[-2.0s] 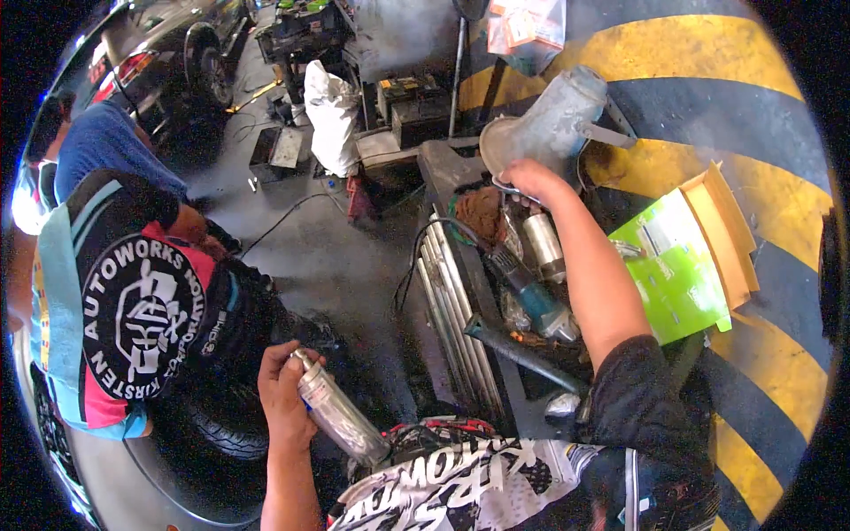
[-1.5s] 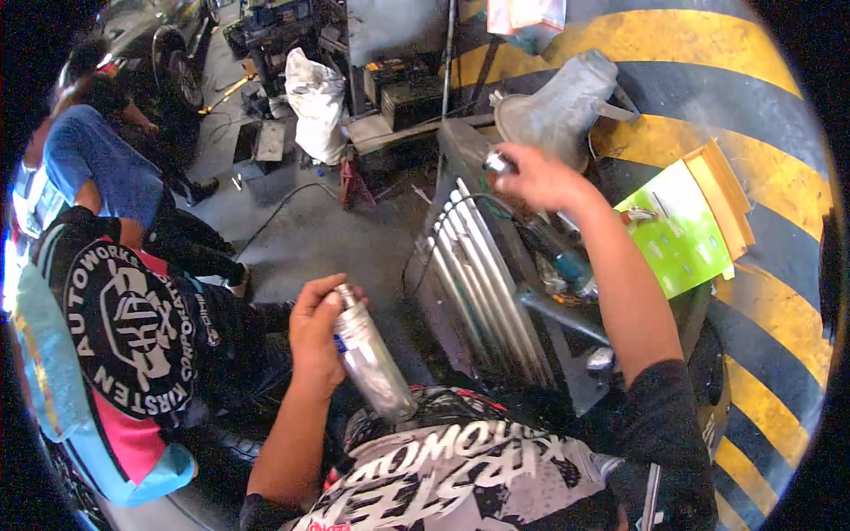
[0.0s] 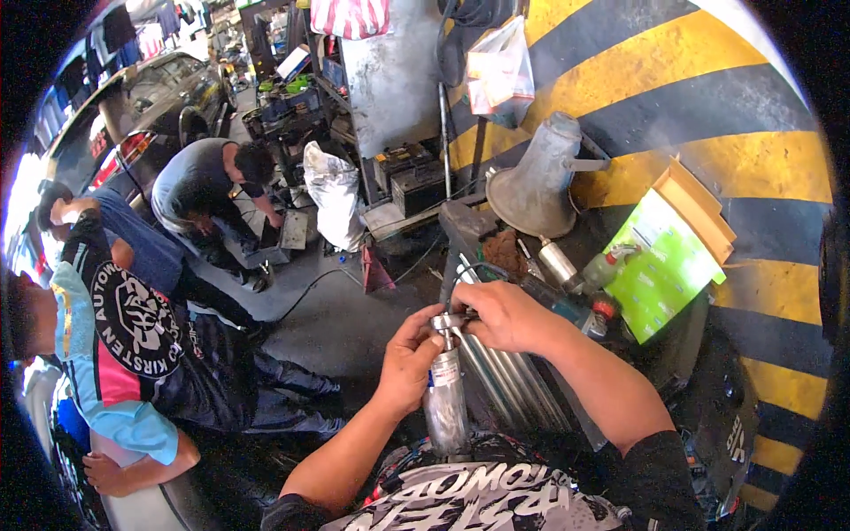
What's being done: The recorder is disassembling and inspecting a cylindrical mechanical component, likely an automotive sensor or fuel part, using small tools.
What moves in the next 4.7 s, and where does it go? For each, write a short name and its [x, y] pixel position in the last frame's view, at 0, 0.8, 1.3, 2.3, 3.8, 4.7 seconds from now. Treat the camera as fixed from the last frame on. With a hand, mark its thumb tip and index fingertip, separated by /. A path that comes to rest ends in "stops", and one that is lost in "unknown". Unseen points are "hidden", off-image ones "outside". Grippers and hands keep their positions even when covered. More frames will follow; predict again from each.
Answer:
shiny metal canister with blue label: [446, 398] [468, 403] [494, 407] [491, 411] [448, 377] [471, 398]
chrome ratchet wrench: [467, 319] [462, 306] [481, 308] [483, 313] [505, 297] [521, 331]
ball-peen hammer with dark handle: [553, 357] [553, 357] [553, 357] [553, 357] [672, 323] [584, 365]
left hand: [442, 339]/[443, 308] [463, 349]/[462, 316] [490, 339]/[487, 301] [510, 365]/[480, 316] [464, 321]/[461, 292] [492, 350]/[493, 320]
right hand: [471, 327]/[460, 305] [489, 331]/[467, 302] [502, 324]/[494, 299] [515, 333]/[506, 307] [644, 357]/[656, 343] [564, 400]/[588, 382]

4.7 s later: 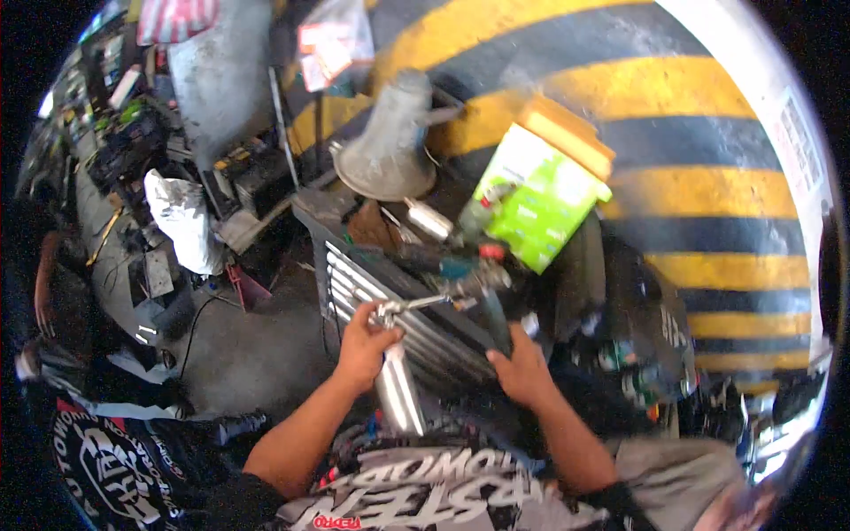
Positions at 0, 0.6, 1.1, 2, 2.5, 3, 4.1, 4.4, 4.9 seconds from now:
shiny metal canister with blue label: [398, 388] [399, 389] [392, 389] [362, 387] [410, 384] [441, 365] [467, 333] [457, 337] [454, 319]
chrome ratchet wrench: [417, 304] [413, 303] [405, 292] [341, 295] [409, 301] [453, 287] [470, 268] [462, 267] [461, 266]
ball-peen hammer with dark handle: [495, 316] [494, 314] [510, 298] [526, 307] stops
left hand: [397, 334]/[385, 304] [394, 334]/[380, 304] [385, 325]/[369, 292] [343, 338]/[319, 300] [421, 345]/[412, 294] [467, 324]/[450, 276] [474, 283]/[458, 253] [468, 287]/[436, 254] [469, 285]/[430, 248]
right hand: [489, 355]/[504, 328] [487, 358]/[499, 332] [499, 346]/[514, 317] [527, 331]/[538, 315] [420, 296]/[407, 277] [480, 287]/[462, 280] [476, 272]/[453, 259] [480, 273]/[460, 258] [470, 267]/[457, 255]

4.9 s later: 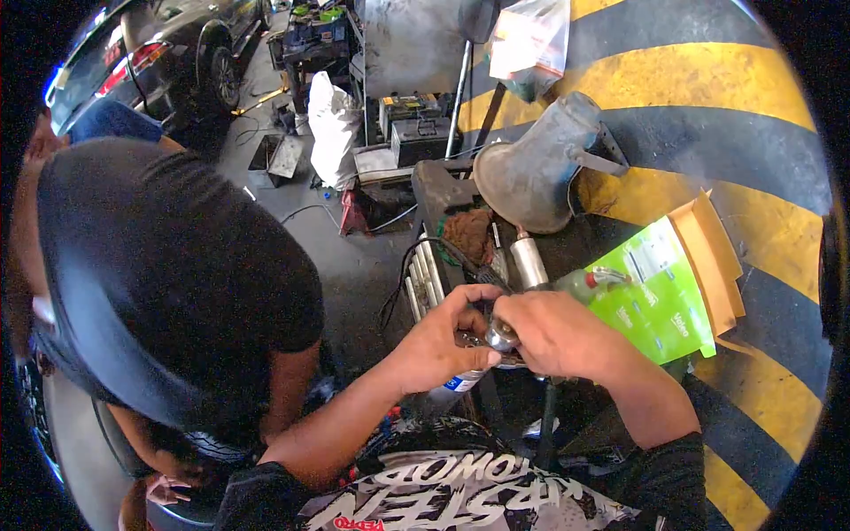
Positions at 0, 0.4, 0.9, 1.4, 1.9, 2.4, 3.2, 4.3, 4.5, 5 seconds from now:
shiny metal canister with blue label: [460, 377] [423, 367] [409, 338] [416, 310] [411, 221] [460, 207] [450, 161] [434, 167] [435, 166] [471, 193]
chrome ratchet wrench: [506, 333] [494, 267] [493, 243] stops
small brass plug bolt: hidden hidden [382, 281] [416, 254] [448, 230] [477, 207] [454, 180] [421, 190] [419, 189] [421, 208]
left hand: [499, 358]/[494, 293] [437, 294]/[435, 268] [371, 262]/[379, 250] [381, 270]/[384, 263] [408, 187]/[424, 185] [447, 225]/[481, 200] [424, 170]/[477, 175] [412, 169]/[450, 191] [414, 167]/[447, 190] [442, 205]/[469, 223]
right hand: [518, 340]/[513, 319] [501, 288]/[500, 269] [435, 293]/[429, 252] [410, 335]/[405, 287] [381, 246]/[426, 227] [485, 211]/[493, 218] [445, 180]/[460, 188] [415, 189]/[423, 199] [415, 189]/[422, 196] [414, 204]/[425, 215]

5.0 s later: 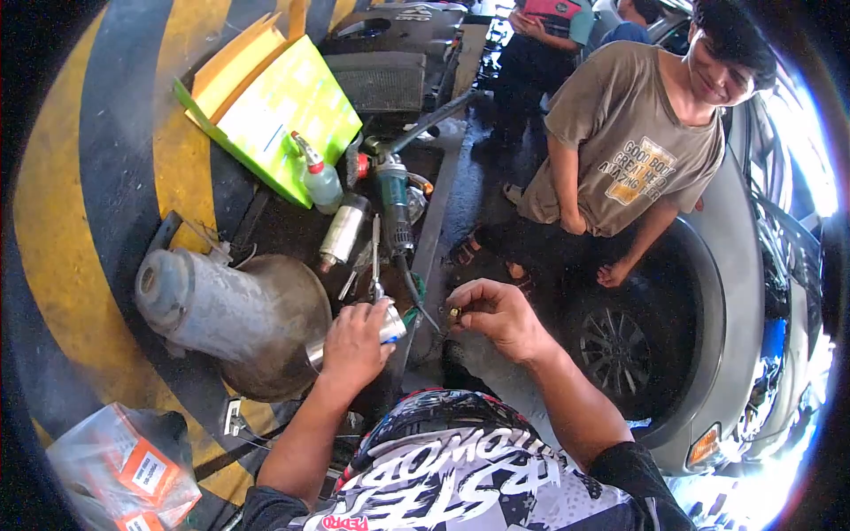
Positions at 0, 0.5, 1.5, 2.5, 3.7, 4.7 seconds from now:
small brass plug bolt: [454, 315] [459, 323] [456, 351] [465, 311] hidden hidden
left hand: [391, 348]/[386, 301] [446, 338]/[438, 307] [456, 357]/[440, 350] [467, 320]/[455, 317] [331, 347]/[327, 344] [359, 333]/[354, 331]
right hand: [460, 322]/[454, 305] [467, 336]/[474, 316] [469, 356]/[466, 349] [470, 320]/[476, 319] [391, 282]/[390, 270] [368, 338]/[372, 331]

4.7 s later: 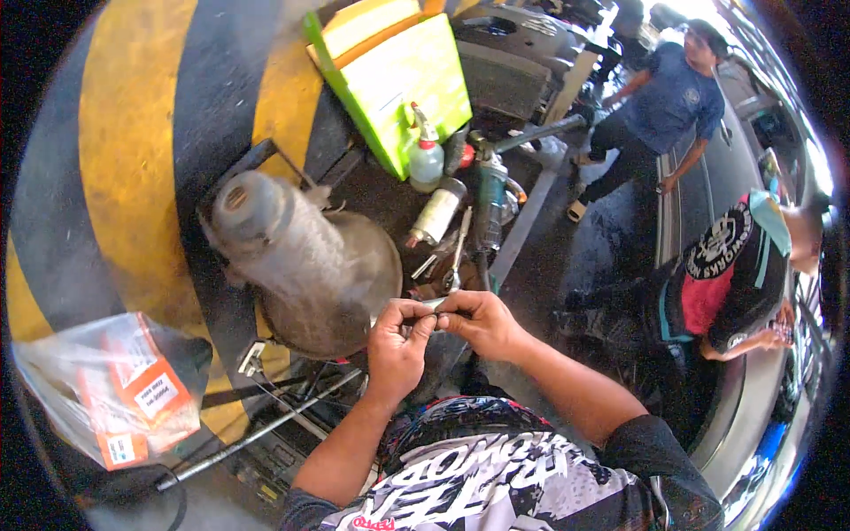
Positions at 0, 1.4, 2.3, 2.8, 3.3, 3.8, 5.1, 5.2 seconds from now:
dull used metal canister: [438, 212] [421, 170] [570, 423] [569, 426] [588, 421] stops
small cylindrical pressure sensor: [413, 240] [398, 140] [615, 400] [625, 419] [646, 406] [644, 407] [632, 390] [636, 390]
left hand: [430, 316]/[426, 313] [390, 136]/[382, 129] [602, 405]/[607, 381] [616, 414]/[624, 399] [634, 405]/[639, 384] [619, 402]/[640, 391] [613, 393]/[630, 371] [616, 393]/[630, 371]
right hand: [438, 323]/[440, 317] [575, 325]/[570, 326] [566, 383]/[554, 378] [578, 390]/[563, 388] [593, 390]/[581, 389] [590, 390]/[579, 388] stops

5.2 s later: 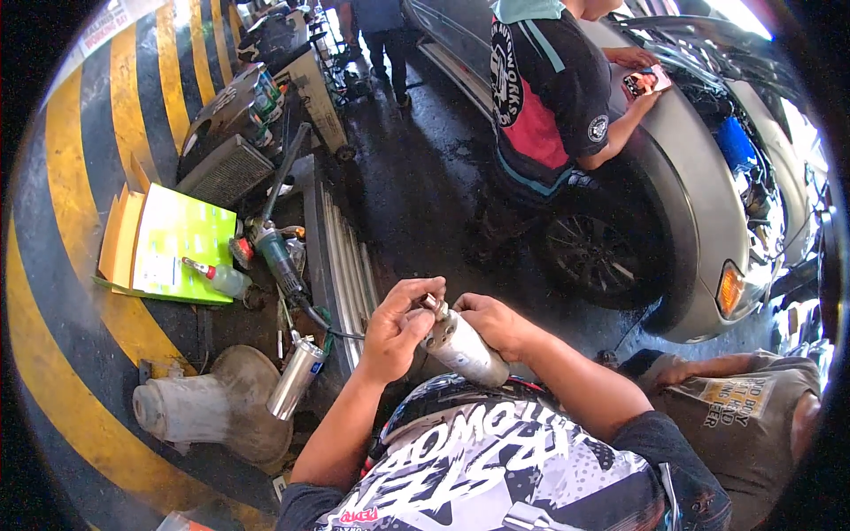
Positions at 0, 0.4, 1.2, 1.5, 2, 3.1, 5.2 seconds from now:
dull used metal canister: [466, 350] [464, 348] [456, 328] [359, 301] [267, 338] [284, 313] [284, 313]
small cylindrical pressure sensor: [433, 304] [413, 300] [370, 306] [313, 360] [271, 396] [416, 304] [482, 336]
left hand: [438, 315]/[439, 284] [395, 289]/[412, 281] [348, 307]/[369, 305] [297, 367]/[309, 346] [264, 408]/[265, 392] [425, 310]/[416, 262] [482, 352]/[479, 337]
right hand: [452, 317]/[449, 322] [451, 317]/[449, 321] [442, 298]/[431, 307] [347, 280]/[345, 290] [247, 319]/[251, 313] [461, 272]/[455, 271] [468, 310]/[464, 312]

